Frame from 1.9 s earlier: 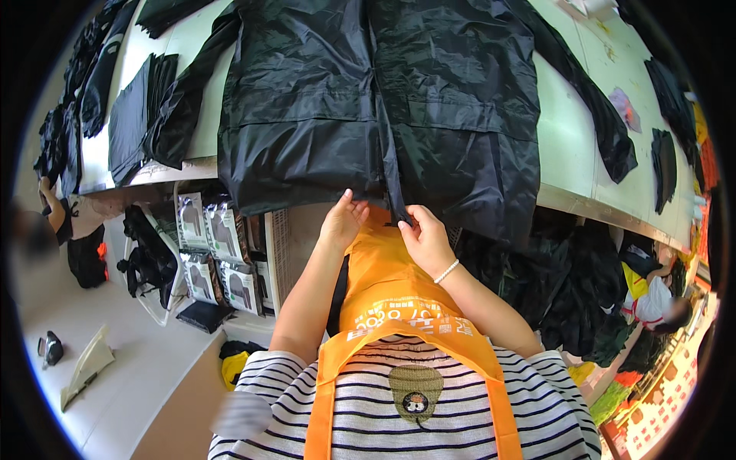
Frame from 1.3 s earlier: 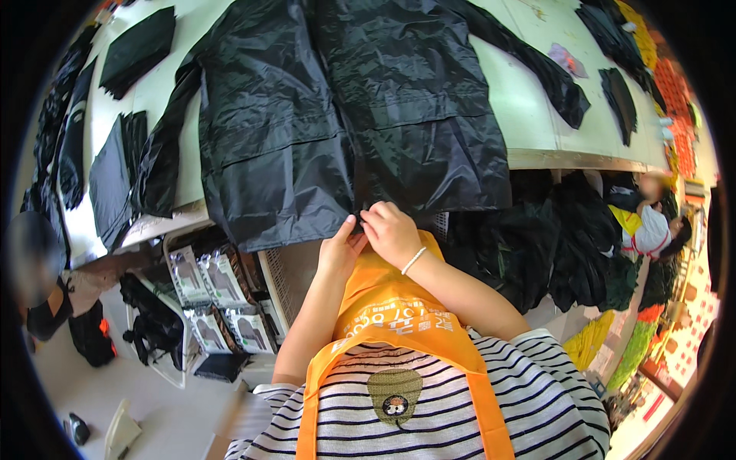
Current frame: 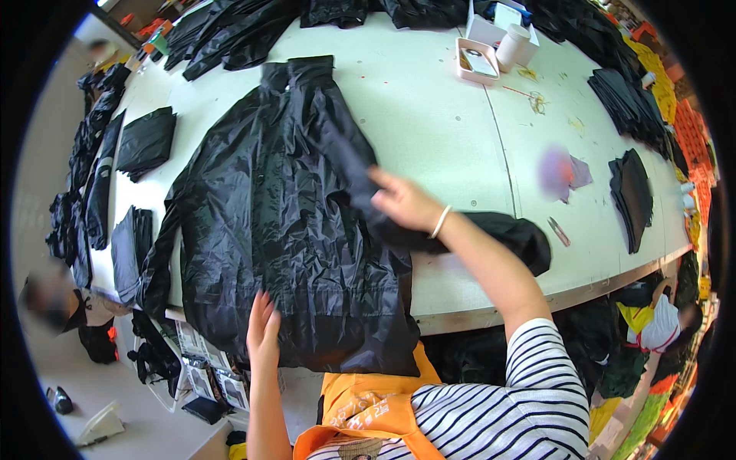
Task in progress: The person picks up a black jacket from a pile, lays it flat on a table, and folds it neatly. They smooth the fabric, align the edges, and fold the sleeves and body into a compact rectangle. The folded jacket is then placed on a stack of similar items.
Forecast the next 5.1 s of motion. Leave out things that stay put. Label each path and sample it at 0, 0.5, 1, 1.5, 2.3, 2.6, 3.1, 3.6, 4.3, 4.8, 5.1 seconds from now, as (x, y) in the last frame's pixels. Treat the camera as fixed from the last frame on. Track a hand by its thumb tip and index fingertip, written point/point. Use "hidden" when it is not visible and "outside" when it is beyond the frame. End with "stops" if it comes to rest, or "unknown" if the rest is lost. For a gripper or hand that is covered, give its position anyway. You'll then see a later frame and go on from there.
black jacket: (293, 224) (297, 295) (287, 424) outside (295, 230) (297, 222) (319, 207) (297, 191) (299, 210) (289, 232) (298, 235)
left hand: (276, 316)/(257, 292) (213, 382)/(209, 378) outside (202, 456)/(201, 424) (218, 259)/(183, 257) (150, 278)/(147, 278) (236, 118)/(218, 118) (188, 116)/(177, 114) (215, 243)/(198, 229) (191, 265)/(175, 260) (204, 314)/(196, 318)
right hand: (374, 199)/(367, 172) (372, 247)/(373, 226) (396, 379)/(393, 370) (621, 388)/(647, 366) (371, 215)/(379, 183) (378, 189)/(381, 157) (478, 95)/(486, 104) (474, 93)/(494, 88) (366, 215)/(379, 185) (361, 241)/(364, 211) (421, 240)/(431, 218)

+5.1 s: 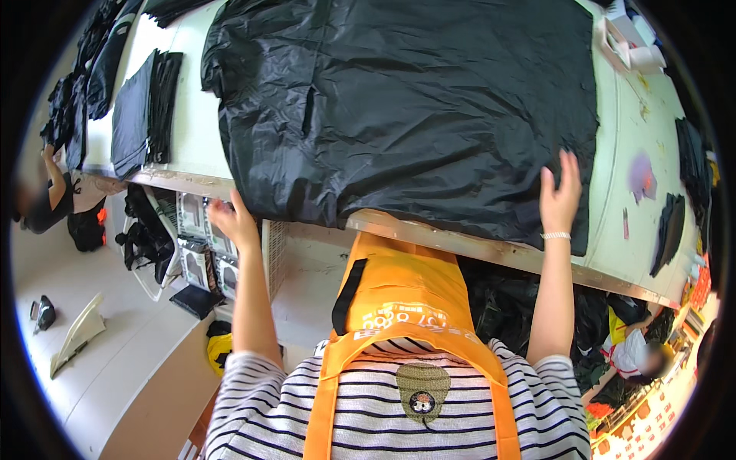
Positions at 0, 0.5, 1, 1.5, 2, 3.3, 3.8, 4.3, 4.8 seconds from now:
black jacket: (397, 109) (441, 108) (413, 122) (425, 62) (399, 62) (409, 79) (433, 82) (425, 85) (406, 82)
left hand: (232, 192)/(216, 197) (238, 190)/(255, 195) (247, 242)/(252, 244) (160, 25)/(162, 24) (205, 105)/(209, 114) (209, 140)/(201, 147) (362, 95)/(365, 56) (358, 94)/(358, 56) outside
right hand: (547, 169)/(562, 152) (599, 242)/(597, 242) (554, 278)/(558, 268) (641, 145)/(630, 143) (617, 170)/(611, 167) (580, 116)/(587, 120) (592, 167)/(591, 184) (584, 129)/(594, 131) (536, 17)/outside

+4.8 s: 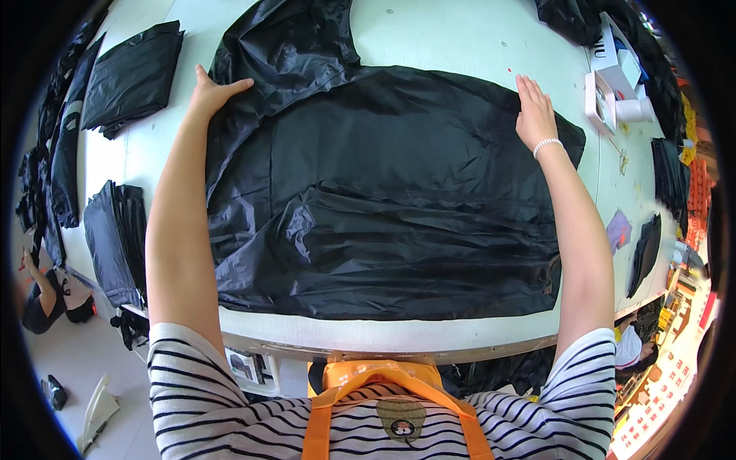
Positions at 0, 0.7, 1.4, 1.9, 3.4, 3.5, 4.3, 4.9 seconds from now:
black jacket: (385, 195) (404, 270) (385, 270) (360, 268) (297, 314) (300, 323) (436, 278) (440, 276)
left hand: (239, 82)/(203, 62) (210, 305)/(189, 288) (195, 275)/(198, 271) (205, 282)/(199, 274) (176, 229)/(175, 219) (173, 229)/(173, 220) (393, 313)/(396, 255) (364, 305)/(371, 253)
right hand: (527, 107)/(519, 77) (535, 316)/(535, 300) (470, 332)/(475, 322) (500, 264)/(517, 240) outside/(567, 458) outside (550, 239)/(549, 246) (535, 284)/(546, 273)

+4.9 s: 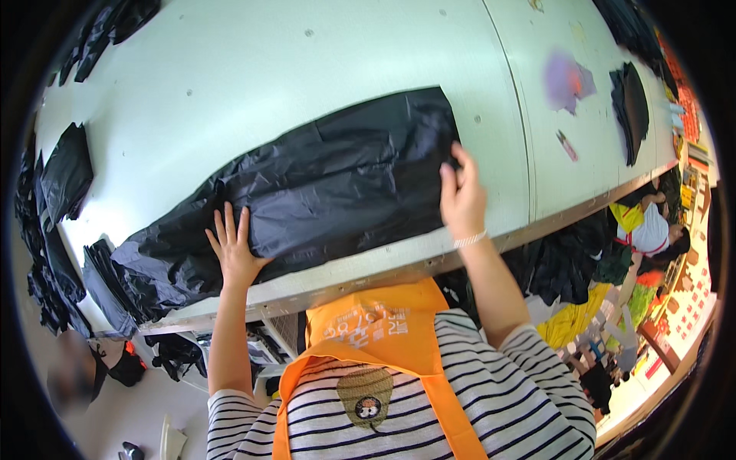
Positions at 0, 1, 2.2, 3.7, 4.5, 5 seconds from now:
black jacket: (305, 201) (345, 208) (288, 218) (231, 233) (208, 251) (209, 248)
left hand: (271, 256)/(243, 207) (369, 202)/(345, 150) (343, 195)/(315, 160) (221, 206)/(236, 205) (254, 252)/(210, 221) (255, 257)/(233, 227)
right hand: (437, 168)/(450, 149) (458, 293)/(457, 283) (445, 166)/(435, 161) (262, 174)/(255, 143) (213, 207)/(194, 181) (116, 145)/(129, 144)

